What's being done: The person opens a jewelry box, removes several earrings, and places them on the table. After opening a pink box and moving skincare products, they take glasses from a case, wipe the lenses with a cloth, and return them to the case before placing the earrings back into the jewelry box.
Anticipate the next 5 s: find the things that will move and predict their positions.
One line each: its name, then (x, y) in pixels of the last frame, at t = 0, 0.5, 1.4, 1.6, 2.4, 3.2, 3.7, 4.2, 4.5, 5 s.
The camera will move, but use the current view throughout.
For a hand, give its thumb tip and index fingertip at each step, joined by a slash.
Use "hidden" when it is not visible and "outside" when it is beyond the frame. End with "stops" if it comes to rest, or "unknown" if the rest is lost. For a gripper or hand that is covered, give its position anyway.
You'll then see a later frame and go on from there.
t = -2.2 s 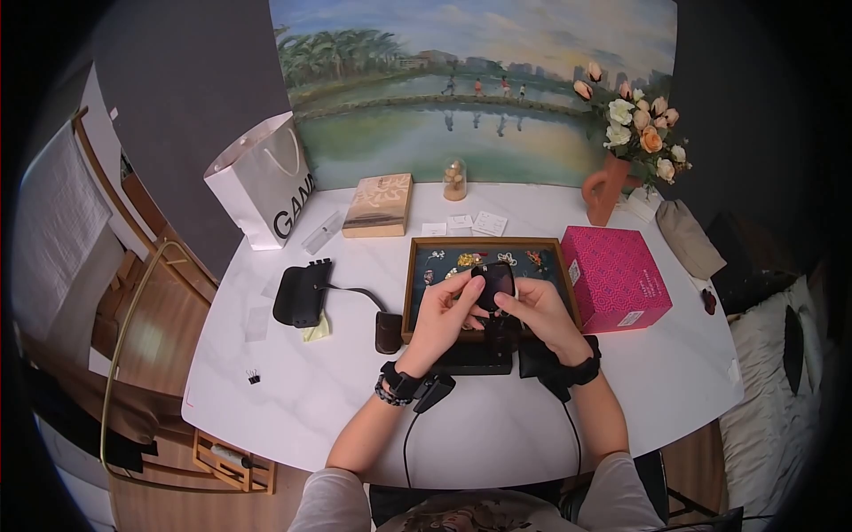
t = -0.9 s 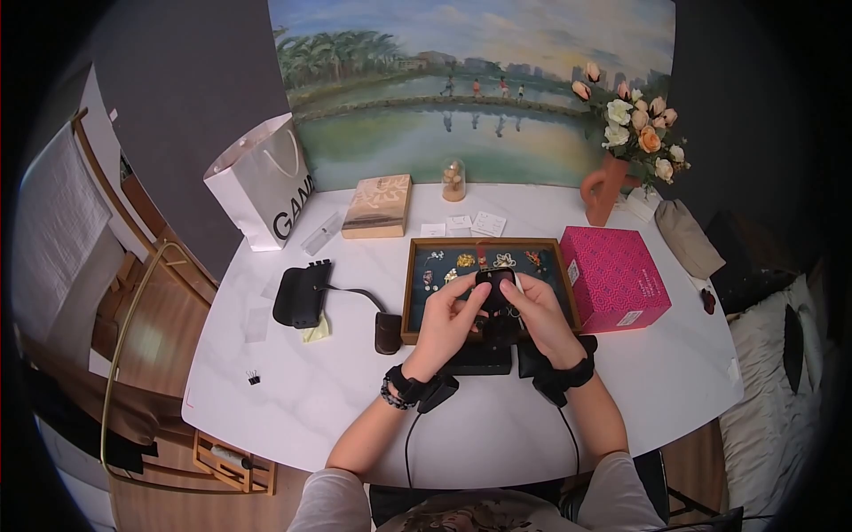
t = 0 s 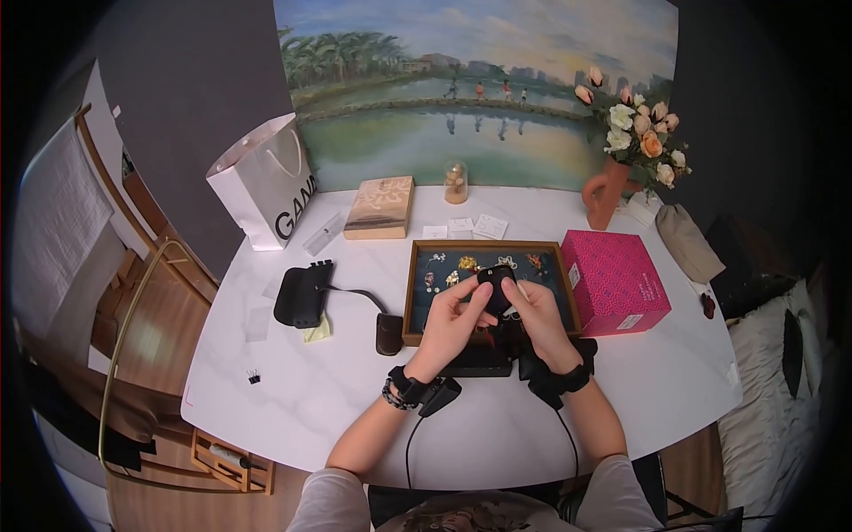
sunglasses with red arms: (497, 294) (464, 264) (452, 264) (450, 262) (444, 262) (457, 263) (460, 263) (480, 277) stops
small white lens wipe: (506, 284) (490, 280) (464, 305) (470, 292) (460, 305) (490, 295) (496, 292) (533, 270) hidden hidden
left hand: (490, 291)/(495, 288) (478, 290)/(452, 255) (458, 273)/(449, 249) (454, 273)/(450, 248) (459, 280)/(442, 246) (477, 290)/(450, 257) (479, 287)/(477, 273) (482, 287)/(491, 283) stops
right hand: (507, 281)/(491, 295) (501, 288)/(494, 276) (473, 323)/(475, 286) (473, 318)/(480, 278) (467, 325)/(471, 283) (489, 297)/(478, 289) (503, 286)/(485, 294) (535, 266)/(532, 265) (518, 278)/(502, 283) (508, 289)/(494, 288)

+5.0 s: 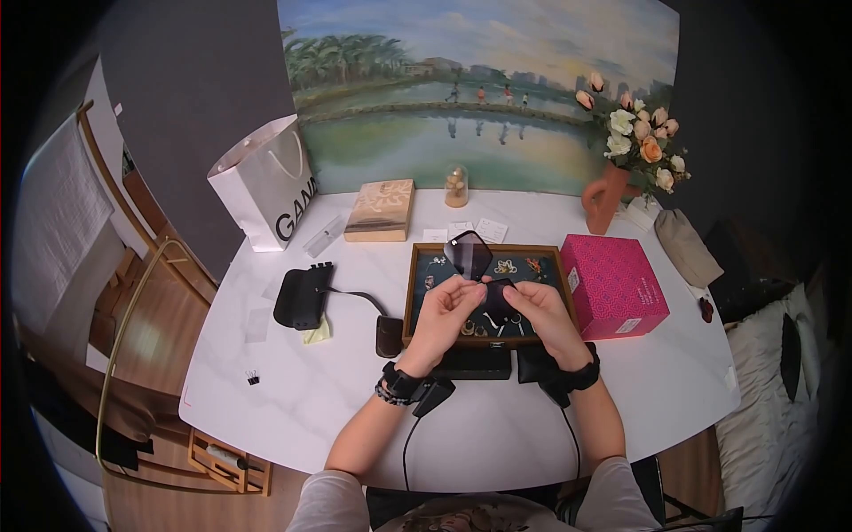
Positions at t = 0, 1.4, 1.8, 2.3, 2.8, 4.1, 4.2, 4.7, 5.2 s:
sunglasses with red arms: (481, 275) (476, 265) (475, 263) (481, 267) (484, 270) (482, 267) (482, 267) (466, 269) (456, 282)
small white lens wipe: hidden (509, 297) (513, 293) (521, 292) (515, 271) hidden hidden (508, 296) (520, 280)
left hand: (480, 290)/(487, 284) (478, 284)/(479, 267) (476, 285)/(481, 272) (476, 285)/(488, 276) (487, 290)/(493, 283) (485, 295)/(486, 280) (487, 292)/(485, 275) (476, 281)/(480, 263) (440, 265)/(452, 252)
right hand: (508, 292)/(495, 291) (498, 307)/(489, 305) (501, 299)/(490, 307) (503, 300)/(492, 302) (526, 275)/(515, 272) (507, 291)/(497, 278) (509, 290)/(500, 277) (499, 304)/(493, 296) (528, 274)/(521, 269)

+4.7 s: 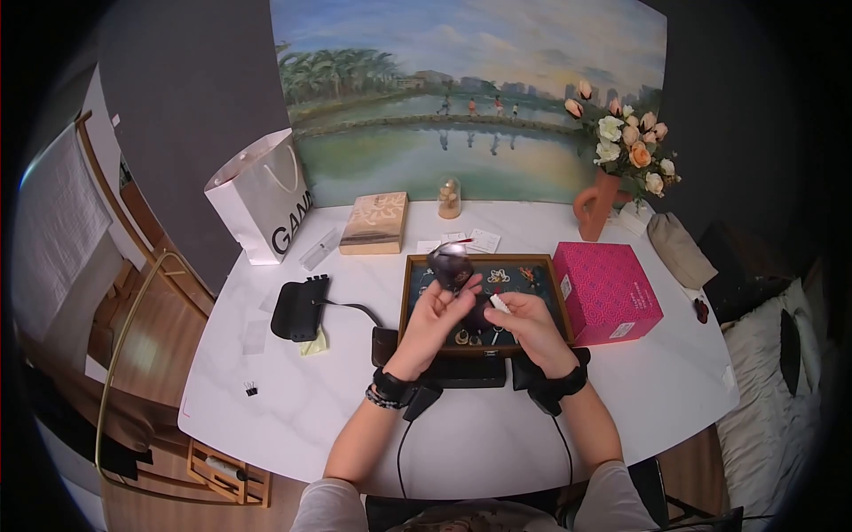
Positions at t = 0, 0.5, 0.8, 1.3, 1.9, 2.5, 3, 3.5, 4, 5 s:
sunglasses with red arms: (457, 279) (447, 292) (459, 285) (457, 281) (499, 282) (497, 298) (503, 306) (505, 305) (505, 309) (445, 300)
small white lens wipe: (499, 305) (510, 289) (488, 292) (475, 309) (492, 288) (499, 285) (531, 276) (537, 273) (529, 275) (473, 315)
left hand: (466, 291)/(471, 273) (431, 275)/(443, 262) (468, 292)/(478, 279) (471, 295)/(484, 282) (486, 309)/(484, 307) (492, 315)/(493, 319) (502, 327)/(497, 329) (502, 327)/(498, 329) (504, 328)/(493, 340) (446, 285)/(448, 266)
right hand: (490, 312)/(484, 305) (518, 282)/(512, 278) (494, 303)/(492, 294) (483, 311)/(481, 302) (502, 293)/(492, 292) (506, 290)/(490, 288) (544, 273)/(528, 267) (549, 268)/(534, 264) (538, 272)/(525, 267) (475, 314)/(465, 320)

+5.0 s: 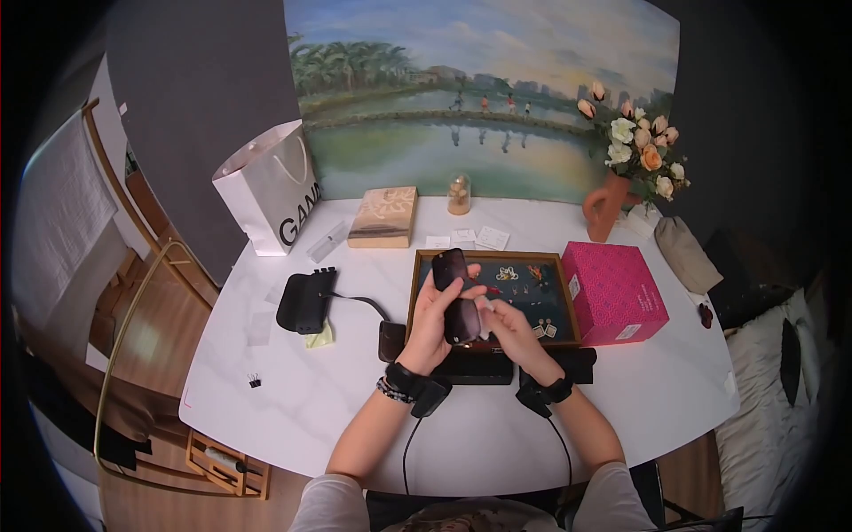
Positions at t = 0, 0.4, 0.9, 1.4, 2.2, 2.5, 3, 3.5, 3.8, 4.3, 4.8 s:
sunglasses with red arms: (457, 295) (463, 283) (463, 283) (466, 285) (464, 279) (468, 281) (478, 280) (461, 286) (446, 291) (432, 287) (439, 292)
small white lens wipe: (483, 311) (489, 306) (506, 300) (499, 310) (489, 309) (486, 313) (489, 318) (486, 319) (487, 329) (499, 321) (482, 332)
left hand: (458, 280)/(460, 262) (470, 281)/(487, 276) (479, 291)/(492, 287) (485, 299)/(497, 298) (478, 291)/(487, 285) (477, 287)/(497, 289) (478, 286)/(507, 296) (476, 285)/(508, 290) (421, 258)/(449, 255) (400, 253)/(424, 248) (415, 257)/(439, 253)
right hand: (485, 310)/(474, 317) (493, 299)/(484, 310) (502, 297)/(499, 297) (495, 304)/(490, 302) (496, 306)/(487, 305) (490, 308)/(481, 312) (492, 306)/(481, 313) (491, 308)/(481, 321) (487, 323)/(485, 334) (498, 315)/(487, 326) (485, 325)/(473, 335)

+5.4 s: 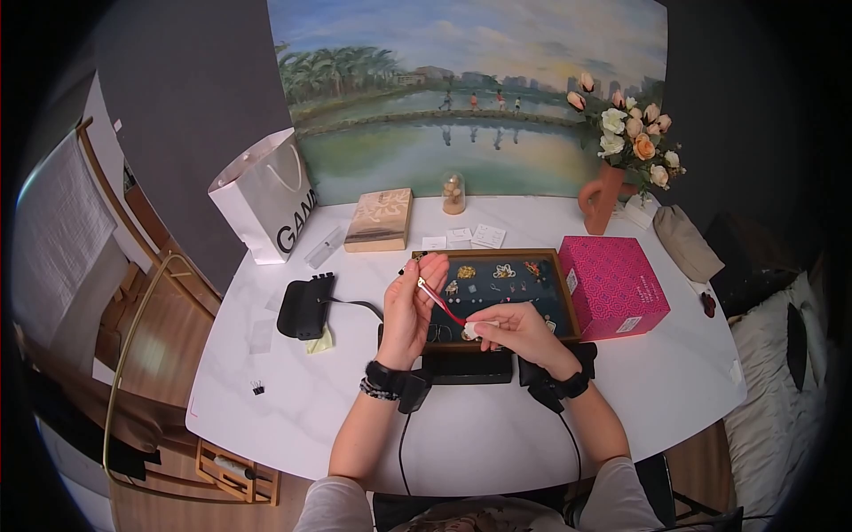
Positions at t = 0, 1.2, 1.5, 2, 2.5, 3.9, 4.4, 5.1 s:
sunglasses with red arms: (434, 294) (446, 295) (464, 284) (464, 288) (454, 281) (489, 289) (505, 299) (512, 298)
small white lens wipe: (477, 329) (487, 325) (493, 314) (493, 316) (493, 304) (546, 281) hidden hidden
left hand: (409, 261)/(433, 256) (422, 266)/(446, 255) (468, 287)/(488, 280) (455, 284)/(475, 274) (445, 277)/(463, 268) (471, 291)/(488, 276) (493, 312)/(491, 293) (492, 309)/(506, 306)
right hand: (478, 325)/(465, 321) (480, 329)/(475, 333) (484, 316)/(478, 315) (485, 317)/(478, 313) (493, 305)/(484, 306) (550, 265)/(536, 274) (538, 267)/(524, 285) (542, 263)/(530, 253)

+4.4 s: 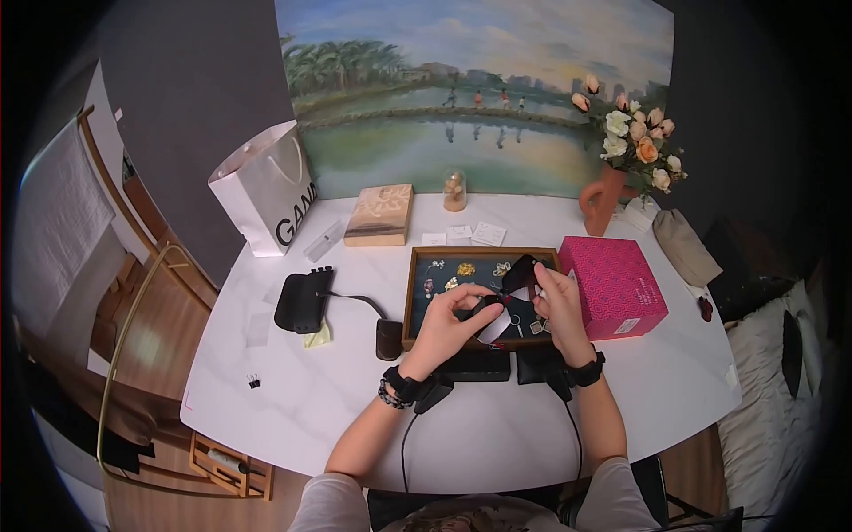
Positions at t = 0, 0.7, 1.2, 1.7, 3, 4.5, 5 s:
sunglasses with red arms: (507, 297) (514, 296) (493, 301) (482, 328) (492, 355) (484, 311) hidden
small white lens wipe: hidden hidden hidden hidden (525, 386) (529, 316) hidden
black glasses case with strap: (304, 301) (304, 301) (304, 301) (304, 301) (280, 238) (474, 309) (475, 301)
left hand: (495, 309)/(493, 290) (494, 306)/(508, 303) (477, 296)/(483, 273) (474, 313)/(481, 290) (278, 256)/(277, 253) (460, 304)/(462, 265) (449, 282)/(445, 254)
right hand: (540, 265)/(526, 283) (545, 262)/(532, 251) (545, 263)/(532, 266) (498, 311)/(494, 321) (515, 359)/(493, 366) (498, 320)/(497, 305) (507, 299)/(508, 272)

